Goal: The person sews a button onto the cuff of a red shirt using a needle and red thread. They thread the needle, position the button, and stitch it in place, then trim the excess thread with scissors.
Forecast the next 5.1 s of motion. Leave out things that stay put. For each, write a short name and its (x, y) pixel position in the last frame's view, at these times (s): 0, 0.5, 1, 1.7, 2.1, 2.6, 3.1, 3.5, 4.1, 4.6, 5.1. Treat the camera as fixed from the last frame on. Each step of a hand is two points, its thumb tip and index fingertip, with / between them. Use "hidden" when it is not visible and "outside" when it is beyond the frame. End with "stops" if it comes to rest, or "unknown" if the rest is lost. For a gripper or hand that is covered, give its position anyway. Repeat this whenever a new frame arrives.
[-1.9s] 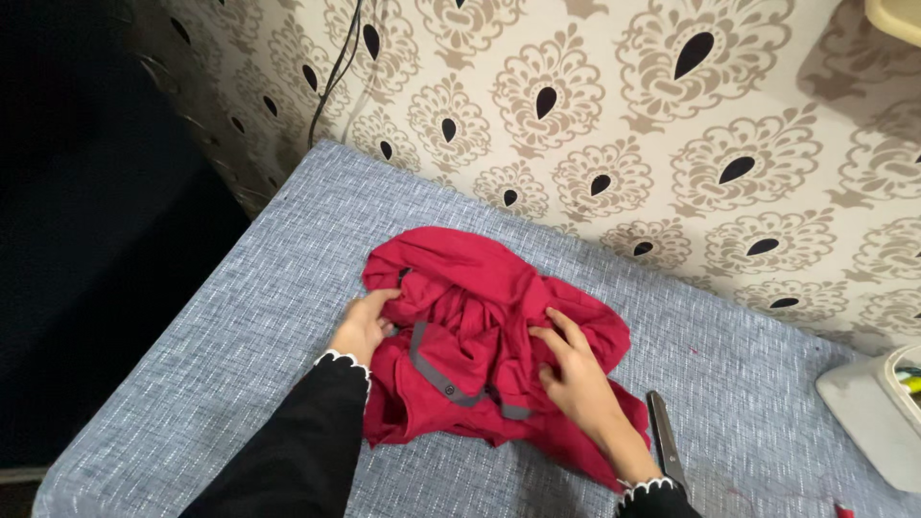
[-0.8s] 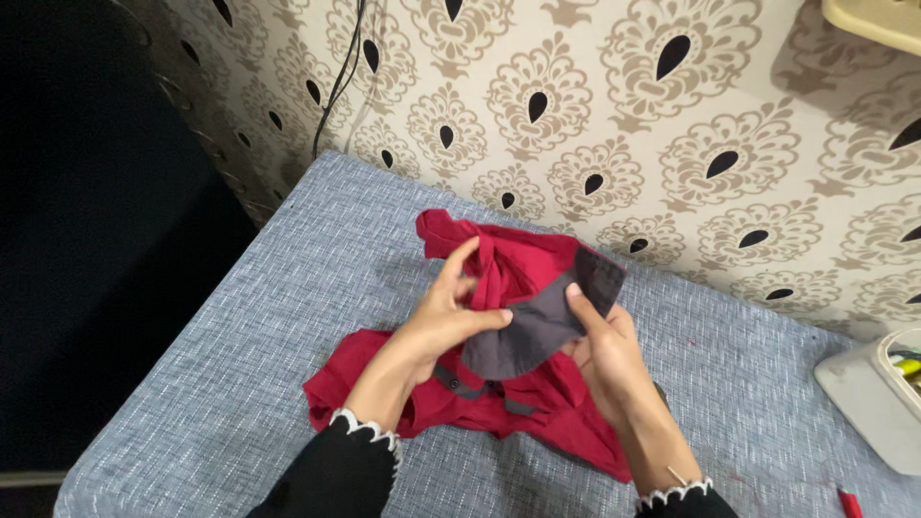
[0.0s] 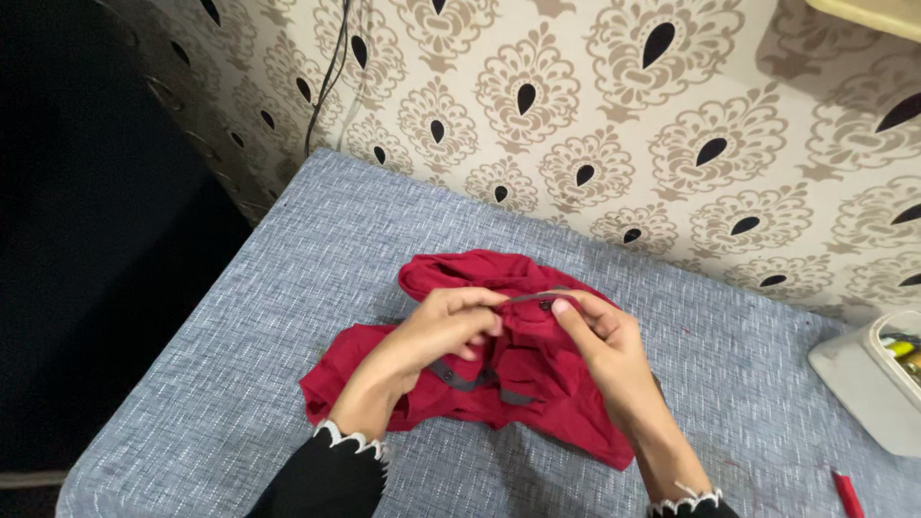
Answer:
red shirt with gray trim: (497, 357) (513, 362) (511, 363) (511, 364) (513, 364) (495, 345) (484, 330) (492, 347) (493, 340) (491, 329) (463, 308)
left hand: (497, 315)/(509, 309) (532, 320)/(534, 319) (531, 299)/(544, 307) (542, 301)/(548, 307) (539, 302)/(549, 308) (485, 274)/(503, 269) (375, 226)/(403, 215) (462, 300)/(431, 260) (486, 307)/(473, 234) (476, 318)/(487, 310) (543, 323)/(542, 284)
right hand: (557, 309)/(541, 300) (573, 321)/(545, 311) (574, 315)/(571, 289) (578, 308)/(559, 294) (572, 332)/(592, 302) (542, 367)/(571, 289) (523, 361)/(515, 325) (546, 329)/(527, 283) (594, 390)/(616, 337) (654, 371)/(635, 350) (626, 343)/(631, 327)

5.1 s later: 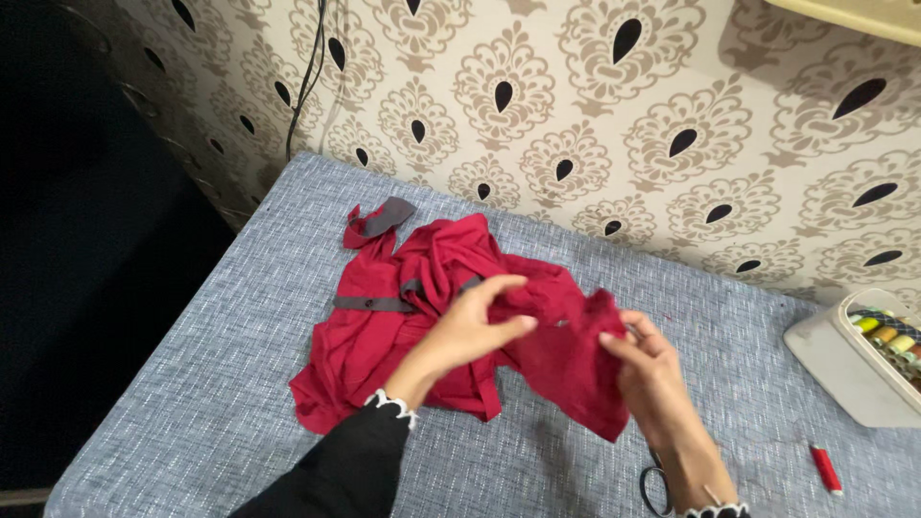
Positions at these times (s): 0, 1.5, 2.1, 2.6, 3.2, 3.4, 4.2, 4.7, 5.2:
small black button: hidden (564, 316) (567, 321) (570, 326) (569, 336) (565, 331) (565, 332) (565, 333) (554, 338)
left hand: (527, 321)/(524, 282) (539, 327)/(560, 314) (540, 321)/(556, 324) (547, 321)/(562, 326) (554, 327)/(567, 335) (549, 323)/(561, 330) (565, 334)/(574, 346) (551, 323)/(561, 334) (542, 325)/(555, 333)
right hand: (608, 337)/(612, 321) (574, 333)/(579, 303) (572, 337)/(573, 321) (583, 336)/(568, 320) (582, 345)/(579, 330) (585, 347)/(584, 326) (587, 346)/(596, 337) (627, 331)/(615, 330) (618, 317)/(616, 294)

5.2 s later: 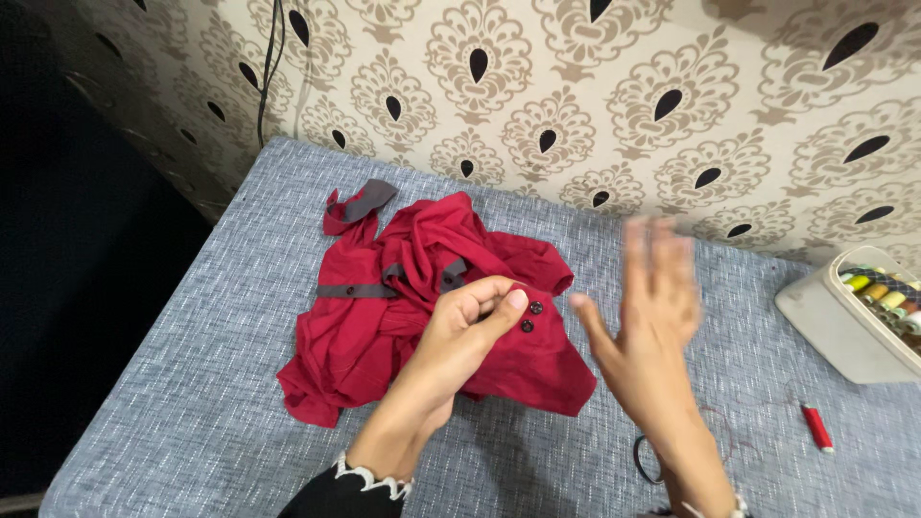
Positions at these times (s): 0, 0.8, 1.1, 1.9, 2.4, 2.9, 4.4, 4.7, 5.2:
red shirt with gray trim: (417, 302) (417, 300) (417, 301) (429, 303) (448, 315) (459, 322) (455, 324) stops
large metal scissors: (639, 448) (639, 448) (639, 448) (639, 448) (639, 448) (672, 416) (783, 443) (783, 451) (733, 464)
small black button: (535, 307) hidden hidden (549, 311) (573, 348) (576, 359) (581, 342) stops
left hand: (522, 294)/(537, 301) (528, 297)/(524, 287) (527, 295)/(529, 288) (540, 308)/(549, 311) (564, 347)/(560, 355) (565, 360)/(568, 369) (561, 327)/(576, 343) (564, 330)/(579, 350) (570, 334)/(576, 349)
right hand: (598, 280)/(596, 256) (556, 303)/(539, 296) (555, 302)/(542, 297) (563, 312)/(563, 297) (658, 405)/(663, 392) (662, 449)/(680, 425) (746, 423)/(756, 385) (740, 423)/(751, 383) (684, 458)/(691, 448)

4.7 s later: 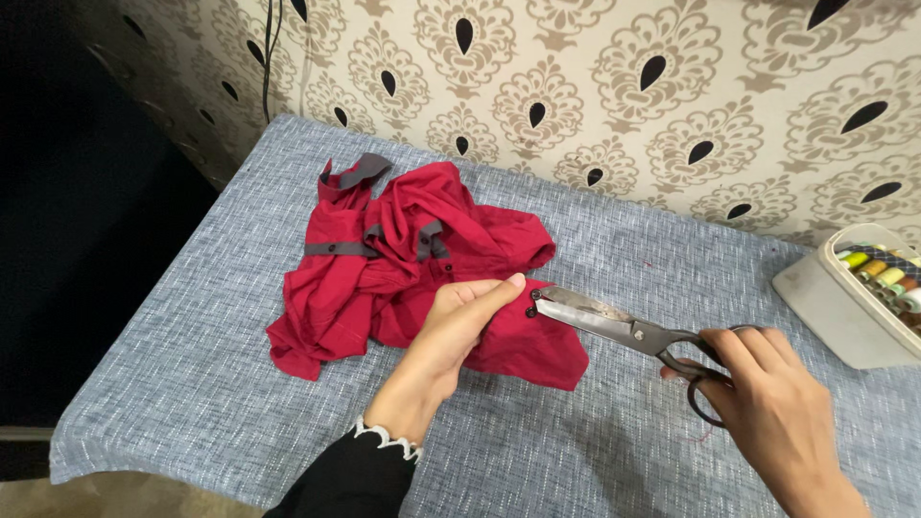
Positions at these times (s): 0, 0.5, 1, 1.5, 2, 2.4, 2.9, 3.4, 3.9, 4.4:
large metal scissors: (643, 335) (632, 374) (608, 408) (575, 427) (573, 422) (577, 418) (582, 416) (583, 411) (597, 400) (638, 370)
small black button: (535, 295) (541, 297) hidden hidden hidden hidden hidden hidden (569, 305) (569, 305)
left hand: (518, 280)/(534, 302) (529, 288)/(536, 306) (527, 307)/(527, 333) (509, 344)/(507, 368) (507, 335)/(512, 357) (506, 332)/(511, 350) (509, 331)/(506, 354) (511, 326)/(509, 347) (510, 319)/(512, 337) (509, 333)/(515, 335)
right hand: (695, 383)/(707, 342) (643, 418)/(652, 411) (620, 441)/(627, 459) (580, 459)/(602, 479) (580, 455)/(593, 473) (583, 444)/(601, 463) (587, 442)/(601, 463) (588, 438)/(603, 457) (596, 425)/(612, 448) (642, 404)/(663, 381)

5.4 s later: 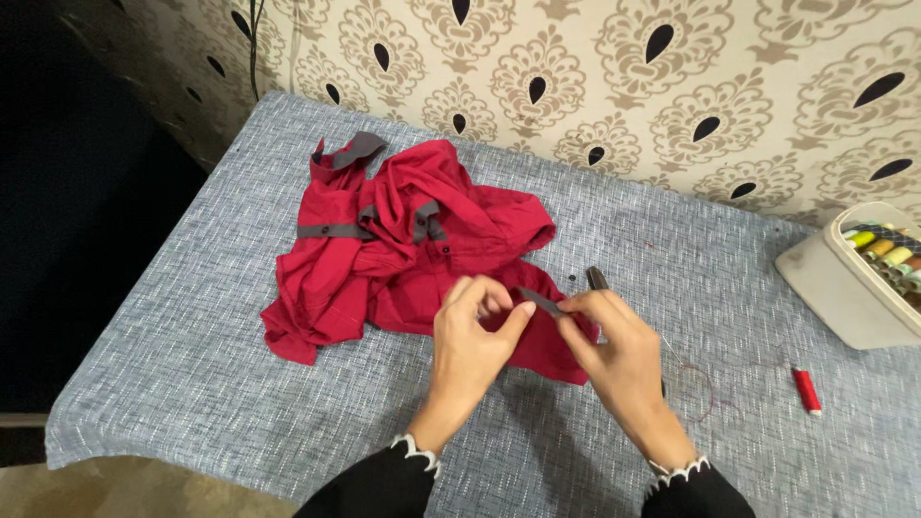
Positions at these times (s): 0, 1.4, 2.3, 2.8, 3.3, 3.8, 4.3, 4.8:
red shirt with gray trim: (412, 255) (417, 254) (415, 254) (411, 250) (410, 254) (404, 250) (407, 242) (385, 221)
left hand: (529, 307)/(510, 307) (561, 314)/(567, 313) (546, 306)/(547, 310) (534, 302)/(539, 297) (451, 281)/(458, 273) (453, 305)/(452, 297) (469, 274)/(471, 270) (459, 280)/(458, 278)
right hand: (564, 320)/(569, 306) (575, 320)/(579, 304) (578, 325)/(596, 270) (555, 315)/(546, 310) (524, 342)/(572, 318) (511, 252)/(526, 232) (493, 231)/(503, 209) (493, 225)/(487, 159)

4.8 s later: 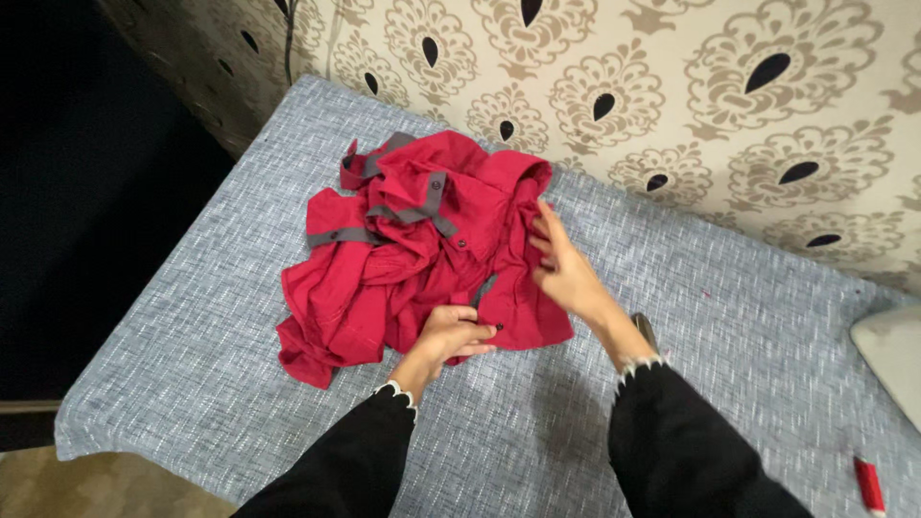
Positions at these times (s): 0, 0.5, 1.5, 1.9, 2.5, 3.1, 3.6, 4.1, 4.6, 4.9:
red shirt with gray trim: (424, 259) (434, 270) (439, 284) stops
red thread spool: (869, 485) (869, 485) (869, 485) (869, 485) (869, 485) (869, 485) (869, 485) (863, 497) (856, 478) (806, 419)
sewing needle: hidden hidden hidden (710, 419) (726, 418) (755, 423) (784, 450) hidden hidden hidden
loose red thread strand: (758, 483) (758, 483) (791, 477) (804, 475) (730, 431) (757, 435) (781, 414) (806, 392) (776, 411) hidden
left hand: (494, 329)/(493, 325) (511, 342)/(506, 342) (556, 391)/(537, 395) (593, 413)/(577, 413) (726, 426)/(721, 416) (754, 434)/(743, 426) (760, 361)/(757, 366) (797, 373)/(803, 370) (751, 397)/(739, 388) (778, 404)/(790, 450)
right hand: (541, 279)/(544, 207) (565, 360)/(575, 315) (711, 433)/(723, 424) (720, 431)/(730, 431) (750, 428)/(734, 416) (778, 429)/(763, 414) (792, 461)/(782, 447) (889, 512)/(902, 509) (873, 493)/(886, 498) (839, 456)/(847, 446)

